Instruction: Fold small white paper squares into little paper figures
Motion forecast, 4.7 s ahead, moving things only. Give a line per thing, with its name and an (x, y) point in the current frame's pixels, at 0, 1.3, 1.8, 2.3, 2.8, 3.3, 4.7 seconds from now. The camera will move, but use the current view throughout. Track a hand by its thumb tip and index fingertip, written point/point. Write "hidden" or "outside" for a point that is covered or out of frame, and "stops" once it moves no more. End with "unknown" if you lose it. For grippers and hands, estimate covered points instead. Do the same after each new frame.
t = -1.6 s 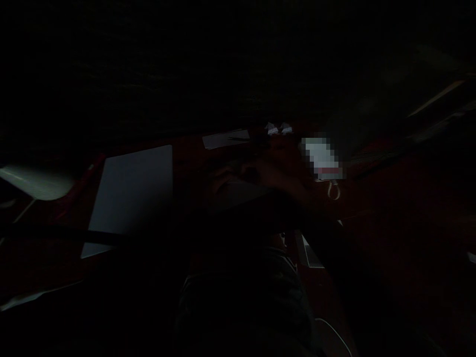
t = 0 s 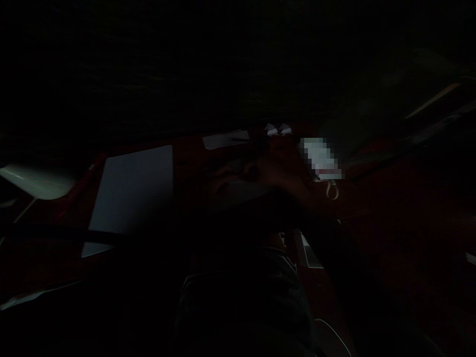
right hand: (244, 178)/(242, 180) (243, 179)/(242, 180) (244, 175)/(243, 180) (243, 177)/(241, 179) (244, 173)/(236, 175) (243, 172)/(234, 173) (248, 184)/(240, 184)

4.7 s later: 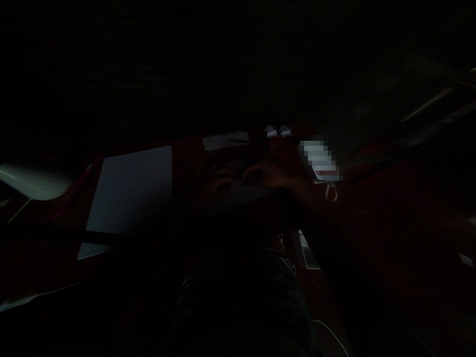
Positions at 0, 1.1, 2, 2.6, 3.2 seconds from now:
right hand: (248, 185)/(240, 185) (242, 172)/(236, 173) (240, 172)/(239, 174) (240, 169)/(237, 169) (246, 166)/(238, 168)

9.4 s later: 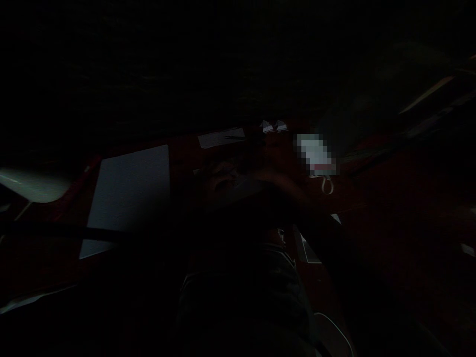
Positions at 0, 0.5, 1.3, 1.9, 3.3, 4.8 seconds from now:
small folded white paper square: (240, 176) (237, 174) (226, 165) (227, 172) (233, 175) (234, 176)
left hand: (229, 183)/(235, 182) (230, 184)/(234, 181) (226, 165)/(219, 165) (231, 173)/(224, 176) (226, 180)/(232, 180) (225, 179)/(235, 179)
right hand: (236, 168)/(234, 171) (239, 171)/(236, 170) (227, 166)/(233, 167) (226, 165)/(236, 170) (239, 171)/(232, 170) (240, 175)/(234, 177)

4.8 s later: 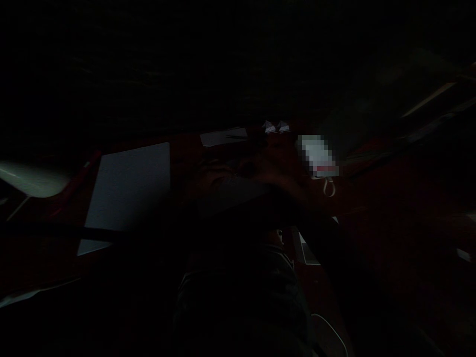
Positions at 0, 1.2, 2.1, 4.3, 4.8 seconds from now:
right hand: (242, 174)/(235, 176) (245, 176)/(236, 177) (244, 175)/(236, 179) (254, 173)/(241, 177) (247, 173)/(238, 178)

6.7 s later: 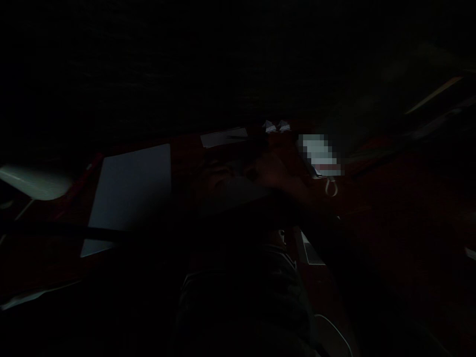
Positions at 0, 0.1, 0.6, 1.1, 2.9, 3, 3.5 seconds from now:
left hand: (224, 180)/(234, 180) (224, 180)/(235, 180) (222, 181)/(237, 179) (223, 182)/(238, 180) (236, 190)/(239, 179) (231, 185)/(241, 185) (229, 185)/(240, 186)
right hand: (249, 173)/(240, 176) (248, 173)/(240, 176) (244, 171)/(236, 170) (243, 171)/(235, 171) (240, 167)/(235, 169) (240, 166)/(236, 168) unknown

